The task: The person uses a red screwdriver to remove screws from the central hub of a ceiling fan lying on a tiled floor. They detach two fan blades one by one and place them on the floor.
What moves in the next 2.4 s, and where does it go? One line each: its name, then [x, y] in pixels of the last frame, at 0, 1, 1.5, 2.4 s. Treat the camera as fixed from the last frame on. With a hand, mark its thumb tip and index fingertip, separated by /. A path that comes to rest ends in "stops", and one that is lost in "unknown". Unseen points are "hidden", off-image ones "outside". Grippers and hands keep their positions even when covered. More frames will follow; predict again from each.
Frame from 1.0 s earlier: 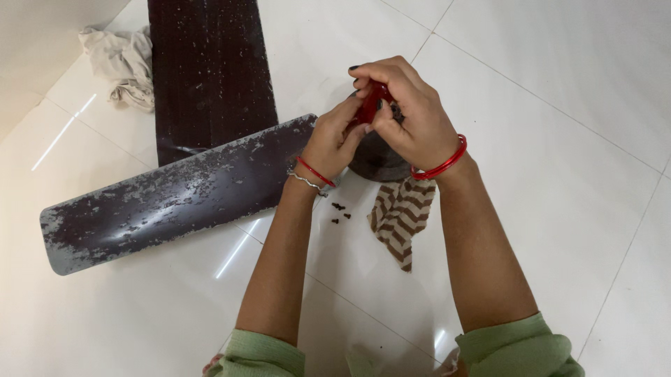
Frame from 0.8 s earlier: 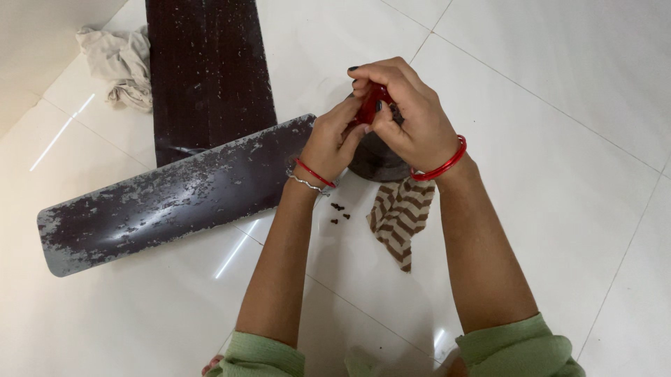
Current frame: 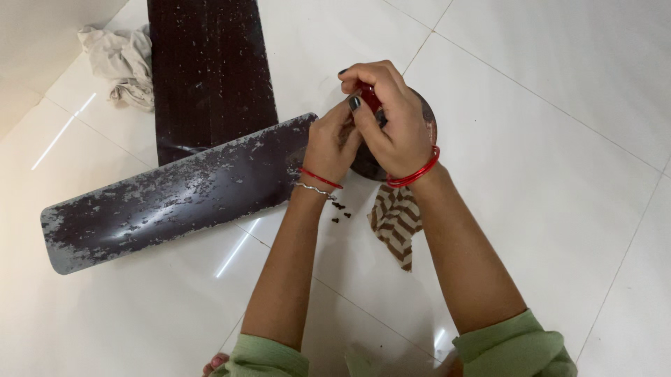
red screwdriver: [367, 101] [375, 122] [323, 129] [359, 114]
fan blade with chipped paint: [180, 196] [199, 242] [189, 226] [188, 212]
left hand: [362, 124]/[363, 104] [324, 209]/[325, 145] [318, 213]/[325, 142] [370, 131]/[358, 84]
right hand: [361, 100]/[346, 79] [386, 80]/[378, 91] [331, 120]/[323, 121] [375, 105]/[345, 91]

